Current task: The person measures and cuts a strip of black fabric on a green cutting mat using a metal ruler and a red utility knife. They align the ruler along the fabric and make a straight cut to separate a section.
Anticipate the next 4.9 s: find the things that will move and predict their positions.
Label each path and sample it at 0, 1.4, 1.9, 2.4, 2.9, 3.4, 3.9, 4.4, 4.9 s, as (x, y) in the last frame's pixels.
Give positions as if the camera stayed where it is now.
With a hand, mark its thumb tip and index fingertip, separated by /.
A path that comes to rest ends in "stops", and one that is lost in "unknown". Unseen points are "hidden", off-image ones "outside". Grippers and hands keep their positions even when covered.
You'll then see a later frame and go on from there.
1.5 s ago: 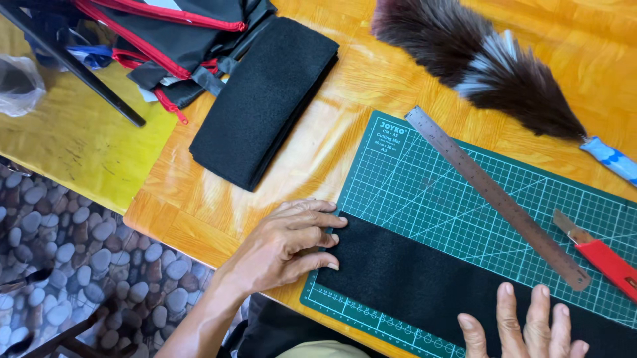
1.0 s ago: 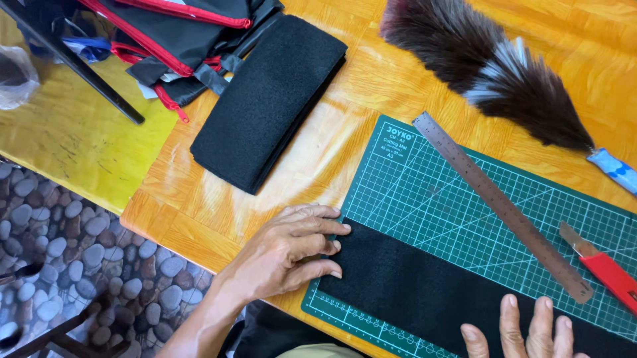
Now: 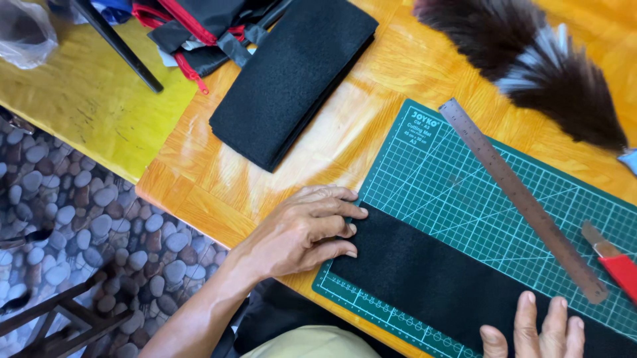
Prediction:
left hand: (355, 254)/(350, 236) (363, 246)/(356, 231) (356, 254)/(349, 234) (348, 252)/(342, 234) (346, 252)/(341, 233) (361, 252)/(354, 235) (364, 246)/(357, 231) (356, 254)/(348, 239) (370, 260)/(355, 236)
right hand: (490, 331)/(526, 296) (348, 275)/(387, 227) (419, 298)/(467, 258) (499, 321)/(541, 291) (501, 321)/(542, 290) (486, 322)/(529, 292) (489, 326)/(534, 295) (494, 315)/(542, 284) (493, 317)/(543, 294)

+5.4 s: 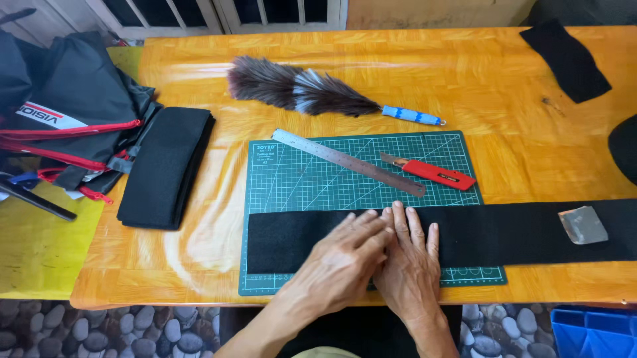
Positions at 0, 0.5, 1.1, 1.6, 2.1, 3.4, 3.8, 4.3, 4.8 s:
metal ruler: (348, 162) (348, 162) (348, 162) (351, 161) (348, 156) (339, 144) (334, 134) (446, 256) (389, 247)
left hand: (382, 256)/(394, 230) (387, 241)/(385, 232) (382, 239)/(385, 230) (384, 237)/(381, 233) (378, 236)/(373, 233) (380, 236)/(378, 230) (384, 236)/(381, 231) (387, 237)/(384, 232) (385, 237)/(387, 234)
right hand: (374, 249)/(386, 210) (380, 247)/(391, 208) (384, 252)/(393, 210) (410, 182)/(408, 168) (362, 172)/(365, 158) (317, 140)/(323, 132) (340, 130)/(342, 130) (463, 258)/(486, 204) (396, 215)/(401, 211)

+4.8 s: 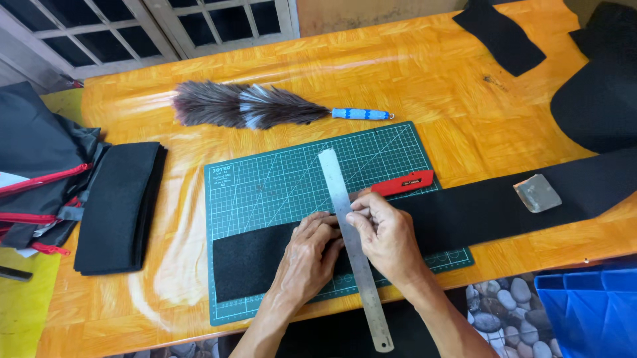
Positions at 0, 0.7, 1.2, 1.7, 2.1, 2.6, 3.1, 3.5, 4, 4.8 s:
metal ruler: (354, 247) (361, 243) (361, 246) (361, 245) (359, 250) (347, 256) (346, 257) (347, 254) (348, 252) (351, 247)
red utility knife: (390, 187) (388, 190) (467, 190) (476, 201) stops
left hand: (342, 240)/(343, 236) (345, 238)/(348, 216) (346, 240)/(348, 219) (345, 239)/(346, 218) (342, 236)/(348, 214) (343, 236)/(339, 220) (337, 234)/(337, 224) (339, 236)/(340, 225) (347, 236)/(344, 224) (355, 243)/(352, 210)
right hand: (348, 216)/(352, 211) (411, 194)/(387, 168) (472, 201)/(474, 174) (393, 245)/(403, 226) (372, 334)/(379, 290) (359, 323)/(380, 283) (337, 267)/(341, 233) (339, 266)/(343, 233) (383, 322)/(359, 292) (348, 338)/(361, 287)

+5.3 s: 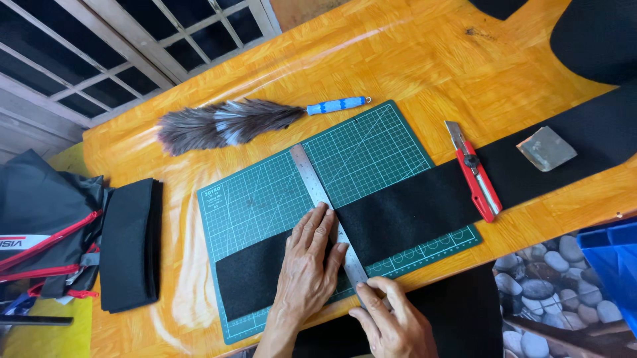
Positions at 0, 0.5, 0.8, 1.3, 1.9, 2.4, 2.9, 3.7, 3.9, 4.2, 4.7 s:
metal ruler: (336, 229) (336, 225) (335, 224) (329, 223) (327, 220) (328, 221) (332, 218) (321, 220) stops
left hand: (342, 245)/(333, 210) (340, 243)/(334, 212) (339, 242)/(332, 211) (336, 241)/(329, 211) (334, 243)/(328, 215) (333, 241)/(328, 213) (325, 242)/(321, 214) (301, 237)/(295, 207) (300, 235)/(294, 205) (300, 234)/(298, 206) (333, 241)/(322, 213)
right hand: (351, 307)/(357, 287) (356, 309)/(360, 286) (353, 309)/(359, 288) (353, 311)/(359, 289) (360, 311)/(367, 290) (353, 310)/(371, 288) (369, 304)/(376, 292) (342, 320)/(350, 302) (353, 312)/(370, 299) (357, 312)/(376, 284) (355, 301)/(364, 282)

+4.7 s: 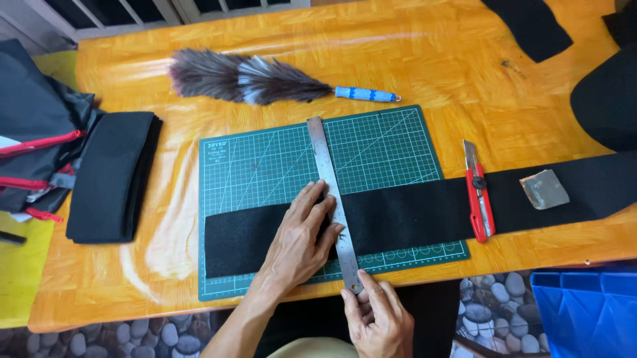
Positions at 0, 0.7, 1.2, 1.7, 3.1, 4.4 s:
right hand: (344, 288)/(358, 272) (328, 297)/(357, 276) (341, 293)/(357, 279) (341, 294)/(357, 280) (344, 297)/(359, 285) (339, 294)/(355, 279)

